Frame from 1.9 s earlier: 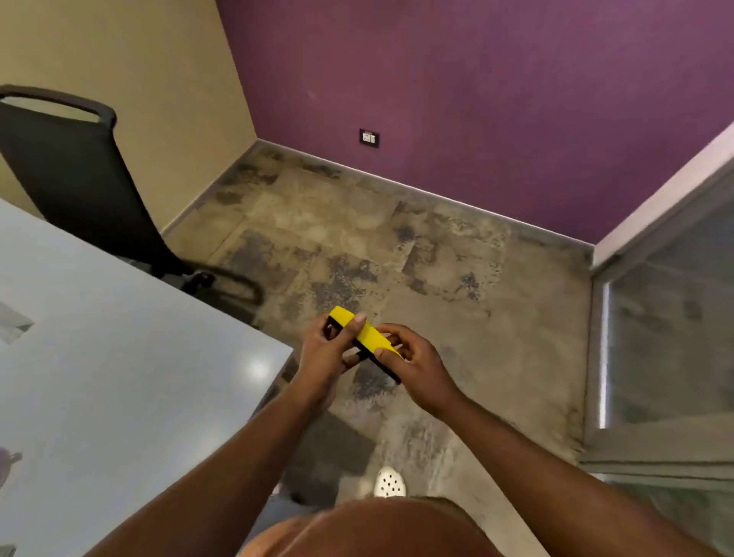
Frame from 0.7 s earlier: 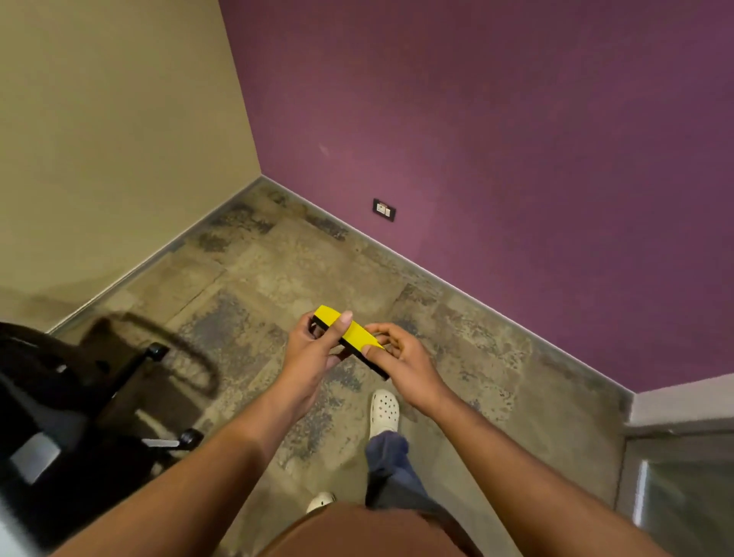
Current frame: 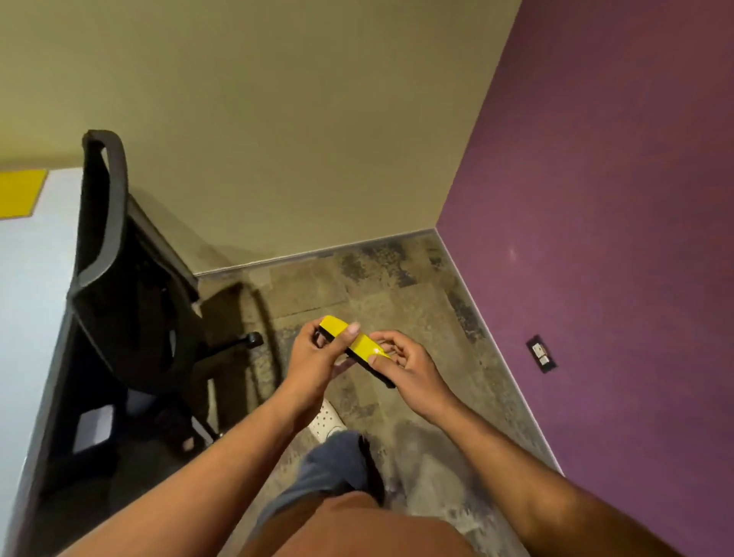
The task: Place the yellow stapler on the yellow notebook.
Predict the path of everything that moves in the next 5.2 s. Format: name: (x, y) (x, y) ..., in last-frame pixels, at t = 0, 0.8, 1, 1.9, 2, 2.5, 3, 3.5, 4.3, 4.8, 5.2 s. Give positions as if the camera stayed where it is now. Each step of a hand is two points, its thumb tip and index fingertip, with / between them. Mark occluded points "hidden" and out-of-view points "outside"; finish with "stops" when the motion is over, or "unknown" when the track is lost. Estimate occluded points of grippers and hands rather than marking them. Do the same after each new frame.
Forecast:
yellow and black stapler-like block: (358, 346) (226, 160) (198, 122) outside outside outside outside outside outside outside outside
left hand: (355, 329)/(345, 327) (222, 145)/(207, 153) (193, 103)/(176, 115) outside outside outside (16, 218)/outside (15, 219)/outside (18, 220)/outside (20, 215)/outside outside
right hand: (370, 358)/(368, 340) (239, 164)/(231, 159) (210, 119)/(201, 120) (9, 91)/outside outside outside outside outside outside outside (2, 175)/outside

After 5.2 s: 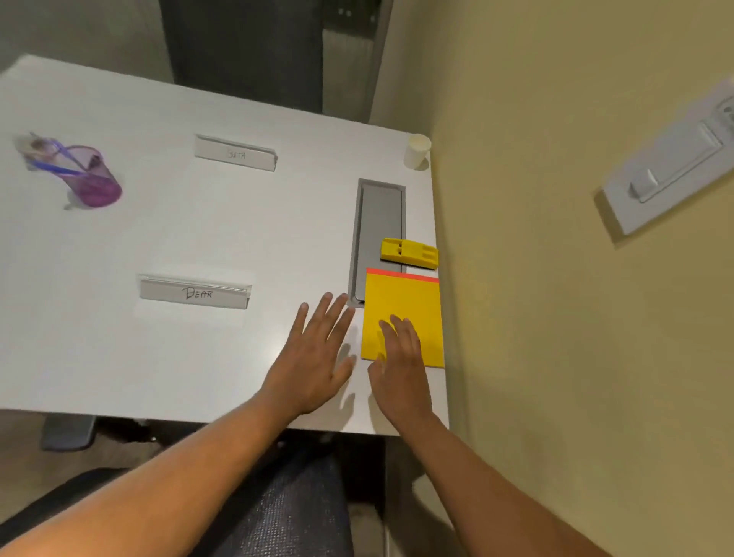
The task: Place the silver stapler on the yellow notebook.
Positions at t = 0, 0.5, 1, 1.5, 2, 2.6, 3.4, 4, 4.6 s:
left hand: (350, 353)/(347, 308) (162, 393)/(122, 329) outside unknown
right hand: (381, 359)/(383, 321) (203, 360)/(204, 302) outside unknown

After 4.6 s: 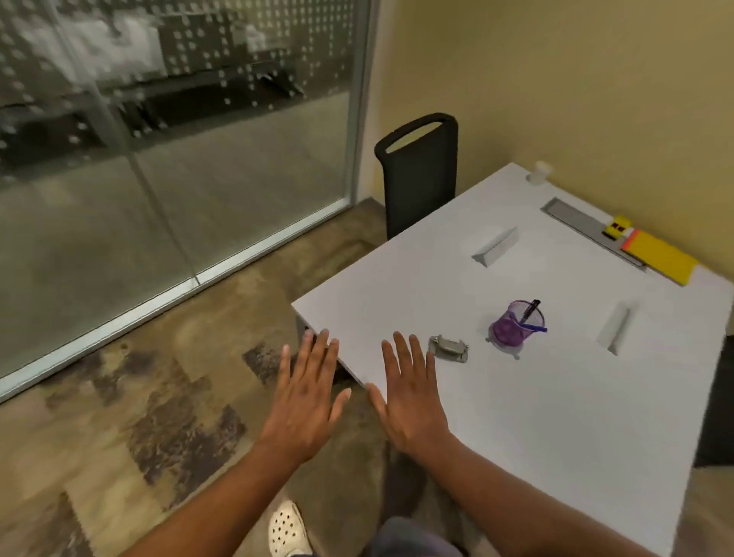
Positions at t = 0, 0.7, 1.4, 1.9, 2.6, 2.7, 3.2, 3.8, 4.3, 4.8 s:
small silver stapler or hole punch: (448, 348) (448, 348) (449, 346) (444, 345) (470, 376) (484, 397) outside outside outside outside
left hand: (349, 386)/(332, 338) (433, 344)/(433, 317) (442, 343)/(437, 340) (444, 347)/(436, 336) (473, 378)/(480, 377) (483, 400)/(495, 396) outside outside outside outside
right hand: (367, 380)/(387, 342) (451, 344)/(473, 333) (463, 347)/(464, 348) (462, 326)/(464, 345) (494, 359)/(495, 363) (509, 380)/(514, 388) outside outside outside outside

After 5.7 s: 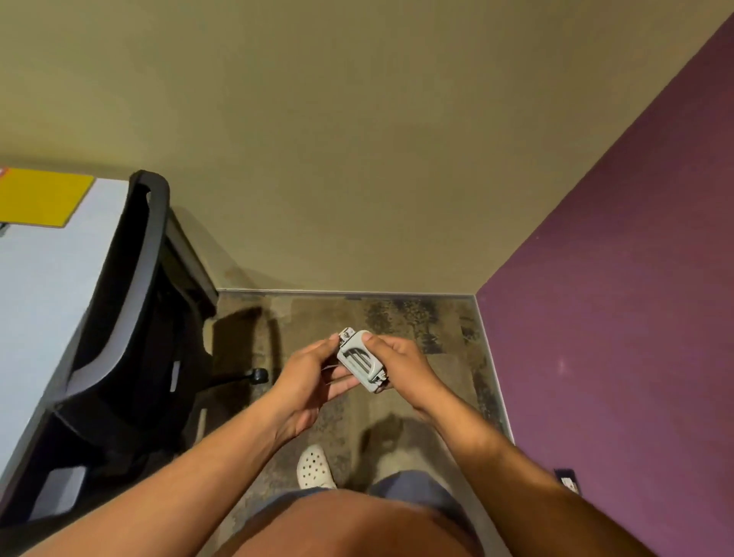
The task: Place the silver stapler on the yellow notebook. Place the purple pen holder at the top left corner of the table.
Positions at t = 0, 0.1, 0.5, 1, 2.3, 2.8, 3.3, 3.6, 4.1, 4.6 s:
small silver stapler or hole punch: (361, 359) (351, 332) (304, 239) (196, 157) outside outside stops
left hand: (340, 339)/(356, 341) (328, 312)/(344, 314) (278, 226)/(296, 224) (162, 146)/(179, 142) (32, 239)/(4, 249) (40, 246)/(6, 254) (38, 246)/(6, 253) (37, 246)/(5, 253) (1, 229)/outside outside
right hand: (365, 333)/(352, 346) (352, 305)/(339, 318) (300, 215)/(293, 228) (186, 135)/(180, 150) outside outside outside outside outside outside

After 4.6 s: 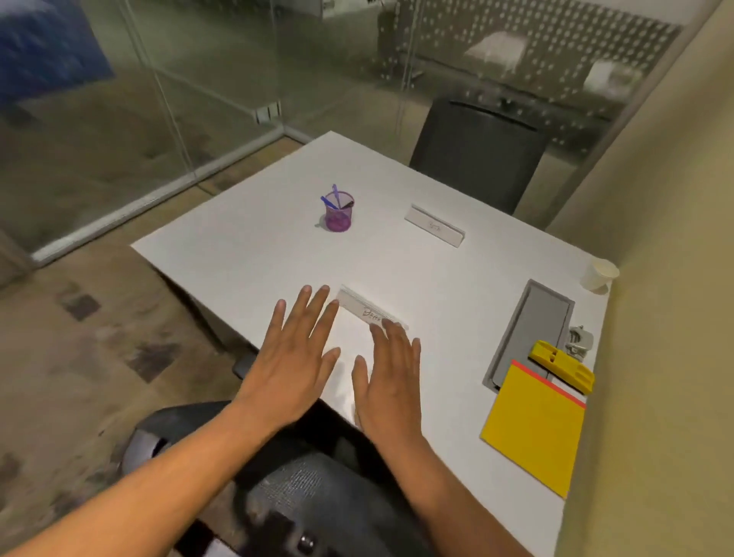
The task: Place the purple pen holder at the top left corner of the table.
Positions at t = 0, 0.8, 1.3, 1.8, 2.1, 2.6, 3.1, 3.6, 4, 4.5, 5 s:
left hand: (334, 348)/(328, 303) outside outside outside outside outside (107, 81)/(115, 63) (202, 95)/(221, 82) (243, 87)/(271, 85) (277, 139)/(305, 139) (339, 176)/(352, 188)
right hand: (366, 355)/(377, 326) outside outside outside outside (1, 102)/(31, 92) (118, 84)/(144, 76) (203, 94)/(231, 100) (244, 94)/(268, 107) (277, 140)/(293, 153) (319, 191)/(332, 217)

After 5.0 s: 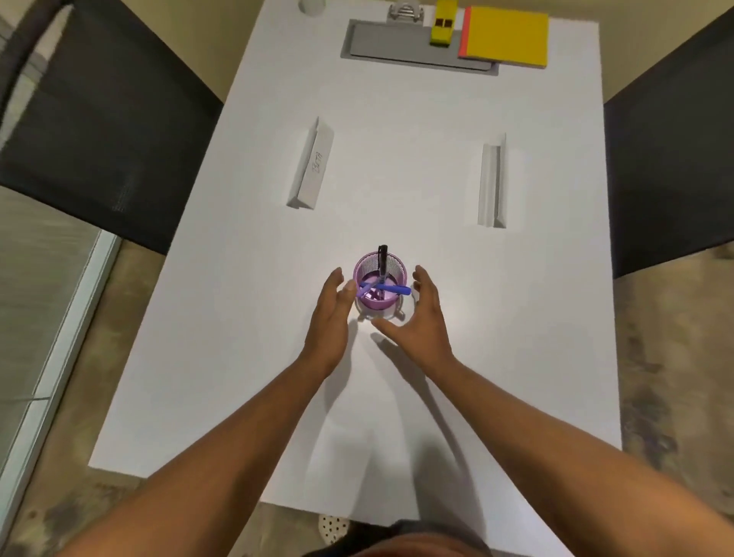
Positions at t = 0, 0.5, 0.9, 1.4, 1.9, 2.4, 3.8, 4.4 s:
purple mesh pen holder with pens: (380, 283) (368, 291) (261, 364) outside outside outside outside outside
left hand: (350, 283)/(341, 268) (331, 284)/(353, 280) (206, 377)/(220, 370) outside outside outside outside outside
right hand: (370, 322)/(413, 272) (348, 310)/(375, 266) (224, 410)/(251, 346) outside outside outside outside outside

